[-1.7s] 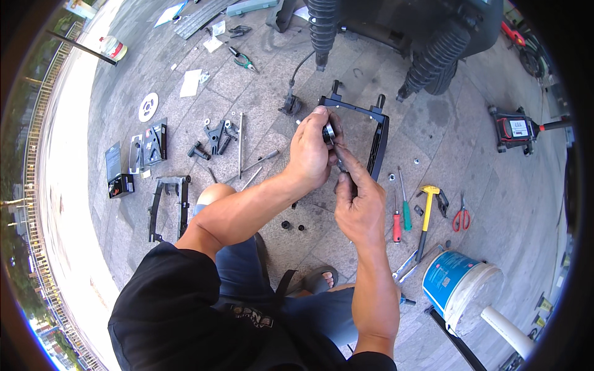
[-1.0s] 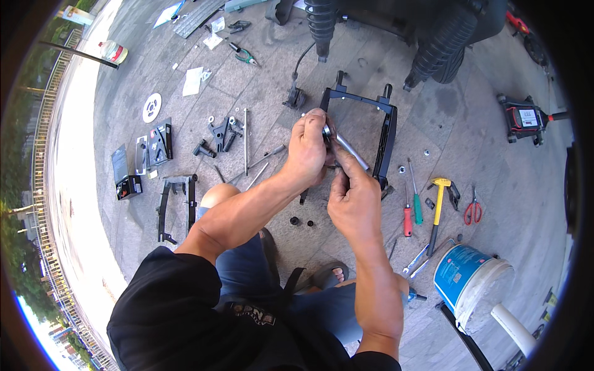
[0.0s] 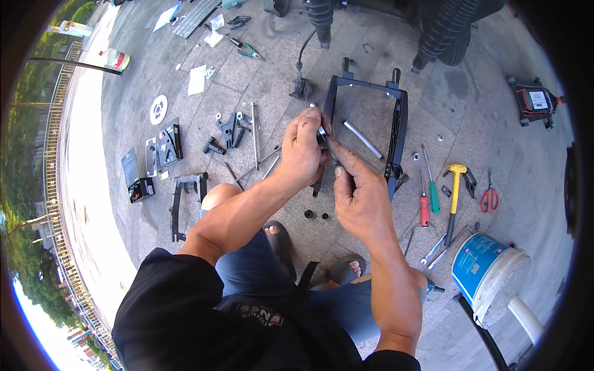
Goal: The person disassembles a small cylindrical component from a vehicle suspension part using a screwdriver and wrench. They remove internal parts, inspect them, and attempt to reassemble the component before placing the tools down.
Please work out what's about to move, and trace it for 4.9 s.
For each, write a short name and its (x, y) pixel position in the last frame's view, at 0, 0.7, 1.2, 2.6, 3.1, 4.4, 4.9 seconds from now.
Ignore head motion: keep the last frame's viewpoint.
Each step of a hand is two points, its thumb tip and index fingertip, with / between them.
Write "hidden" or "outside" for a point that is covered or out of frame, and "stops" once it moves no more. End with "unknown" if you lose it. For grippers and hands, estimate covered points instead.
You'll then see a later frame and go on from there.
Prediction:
black cylindrical suspension part with silver bearing: (321, 133) (320, 145) (327, 160) (316, 160) (314, 161) stops
small dark-handled screwdriver: (335, 160) (330, 169) hidden (323, 171) (321, 173) hidden hidden
left hand: (314, 112)/(326, 128) (315, 127)/(316, 137) (325, 142)/(321, 148) (313, 145)/(315, 157) (310, 146)/(312, 159) (314, 156)/(313, 164) (313, 156)/(310, 163)
right hand: (340, 170)/(332, 139) (333, 180)/(330, 149) (330, 184)/(332, 161) (327, 189)/(325, 170) (322, 193)/(322, 171) (323, 199)/(322, 181) (325, 198)/(325, 178)

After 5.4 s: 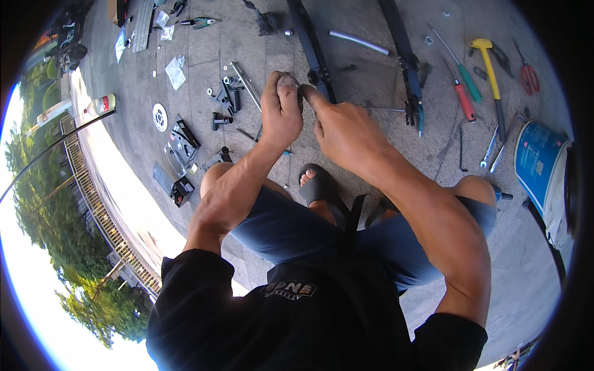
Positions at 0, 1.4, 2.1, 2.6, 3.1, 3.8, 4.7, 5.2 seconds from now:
black cylindrical suspension part with silver bearing: (299, 92) (304, 94) (306, 93) (303, 94) (299, 96) (287, 92) (292, 95) (302, 103)
small dark-handled screwdriver: hidden (317, 111) (318, 109) (316, 104) (309, 108) (306, 94) (304, 105) (314, 113)
left hand: (288, 80)/(295, 89) (300, 85)/(303, 94) (301, 87)/(303, 91) (297, 84)/(300, 91) (294, 87)/(297, 92) (261, 77)/(283, 84) (272, 78)/(288, 86) (293, 92)/(301, 102)
right hand: (323, 123)/(313, 90) (318, 126)/(325, 124) (315, 123)/(324, 122) (321, 117)/(331, 115) (310, 124)/(316, 122) (305, 105)/(314, 108) (308, 122)/(317, 114) (317, 128)/(325, 127)

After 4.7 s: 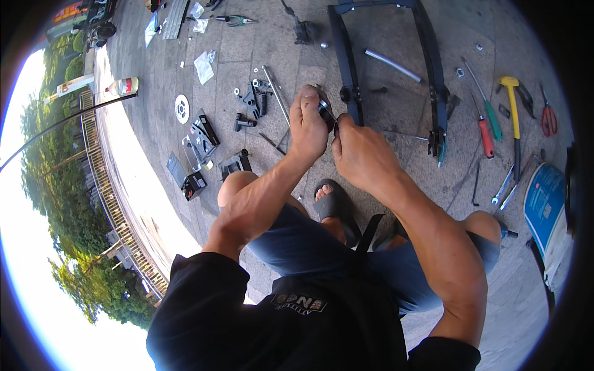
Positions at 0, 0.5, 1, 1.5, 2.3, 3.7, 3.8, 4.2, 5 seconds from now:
black cylindrical suspension part with silver bearing: (325, 110) (333, 119) (333, 121) (336, 122) (338, 121) (319, 115) stops
small dark-handled screwdriver: (336, 123) (343, 132) (341, 134) (344, 134) (345, 133) (335, 129) (337, 129) (333, 129) (334, 124)
left hand: (308, 90)/(322, 102) (326, 107)/(332, 119) (327, 110)/(331, 120) (330, 109)/(334, 117) (332, 107)/(336, 117) (303, 92)/(321, 99) (304, 91)/(321, 99) (303, 88)/(320, 98) (308, 90)/(324, 103)
right hand: (338, 141)/(347, 134) (345, 147)/(352, 147) (338, 152)/(344, 154) (339, 154)/(344, 162) (342, 152)/(349, 159) (335, 130)/(334, 146) (338, 132)/(339, 149) (334, 132)/(332, 145) (336, 128)/(336, 137)

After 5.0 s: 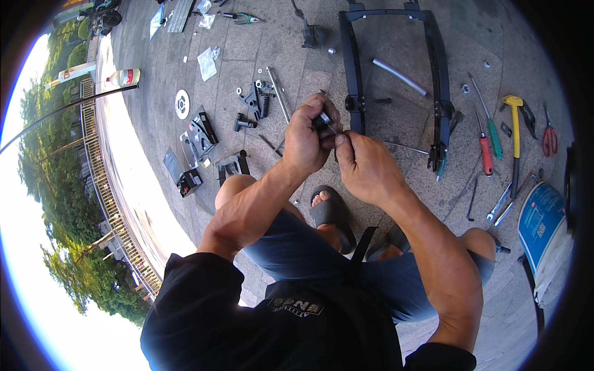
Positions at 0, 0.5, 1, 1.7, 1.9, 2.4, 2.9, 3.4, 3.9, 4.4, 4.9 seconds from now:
black cylindrical suspension part with silver bearing: (322, 122) (336, 129) (340, 134) (339, 134) (339, 137) (335, 141) (338, 138) (335, 130) (331, 123) (343, 118) (329, 114)
small dark-handled screwdriver: (338, 135) (341, 138) (347, 142) hidden hidden hidden hidden (346, 134) (367, 125) (382, 112) (354, 128)
left hand: (314, 99)/(330, 113) (326, 112)/(335, 122) (333, 116)/(339, 127) (333, 115)/(338, 128) (331, 119)/(338, 130) (330, 121)/(334, 130) (333, 118)/(336, 128) (328, 108)/(339, 117) (318, 104)/(341, 110) (329, 105)/(352, 113) (316, 91)/(340, 104)
right hand: (340, 139)/(339, 148) (338, 139)/(344, 161) (345, 145)/(349, 166) (345, 144)/(350, 165) (342, 141)/(352, 158) (339, 145)/(349, 160) (339, 148)/(346, 164) (345, 137)/(348, 153) (369, 130)/(365, 135) (380, 122)/(376, 123) (358, 133)/(363, 138)

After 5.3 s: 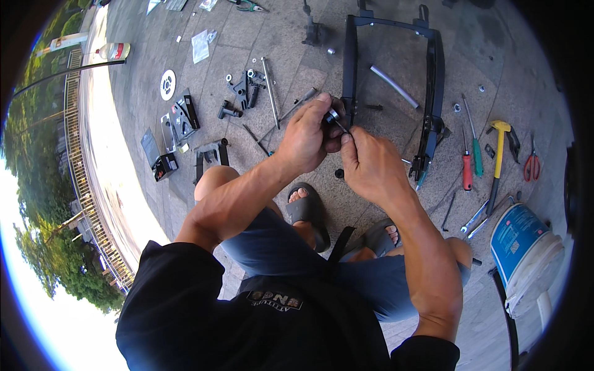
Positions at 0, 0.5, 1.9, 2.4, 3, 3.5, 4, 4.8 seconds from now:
black cylindrical suspension part with silver bearing: (330, 118) (332, 122) (310, 105) (345, 127) (280, 153) (236, 155) (241, 137) (299, 127)
small dark-handled screwdriver: (346, 132) (345, 133) (367, 164) (391, 222) stops
left hand: (323, 96)/(340, 108) (324, 100)/(337, 112) (305, 85)/(313, 100) (359, 122)/(349, 126) (275, 134)/(282, 142) (236, 135)/(238, 140) (244, 120)/(248, 125) (302, 114)/(299, 114)
right hand: (347, 139)/(352, 144) (341, 142)/(346, 149) (368, 176)/(371, 174) (401, 200)/(402, 199) (526, 167)/(531, 164) (524, 163)/(530, 157) (523, 166)/(528, 167) (530, 155)/(536, 156)

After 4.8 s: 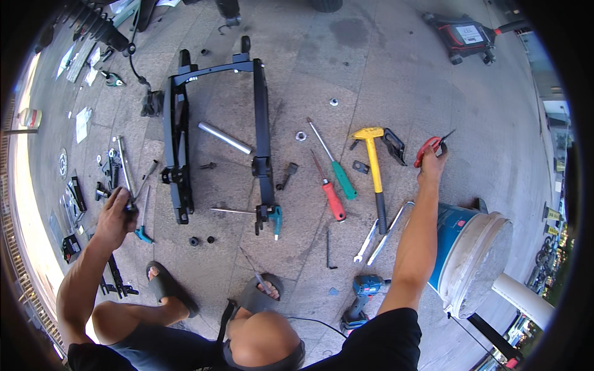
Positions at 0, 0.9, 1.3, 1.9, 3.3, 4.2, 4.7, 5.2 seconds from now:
black cylindrical suspension part with silver bearing: (130, 207) (156, 203) (146, 211) (149, 209) (139, 227) (144, 236) (148, 245) (149, 247)
red-handled scissors: (432, 147) (114, 286) (105, 296) (119, 289) (197, 335) stops
left hand: (128, 194)/(131, 193) (142, 184)/(155, 197) (132, 194)/(142, 202) (132, 190)/(141, 197) (126, 196)/(145, 222) (129, 209)/(152, 216) (134, 219)/(153, 224) (137, 219)/(155, 227)
right hand: (422, 148)/(432, 146) (182, 253)/(191, 218) (175, 250)/(182, 221) (171, 246)/(185, 218) (317, 239)/(327, 229) (147, 246)/(138, 231) (149, 252)/(139, 241) (147, 254)/(141, 242)

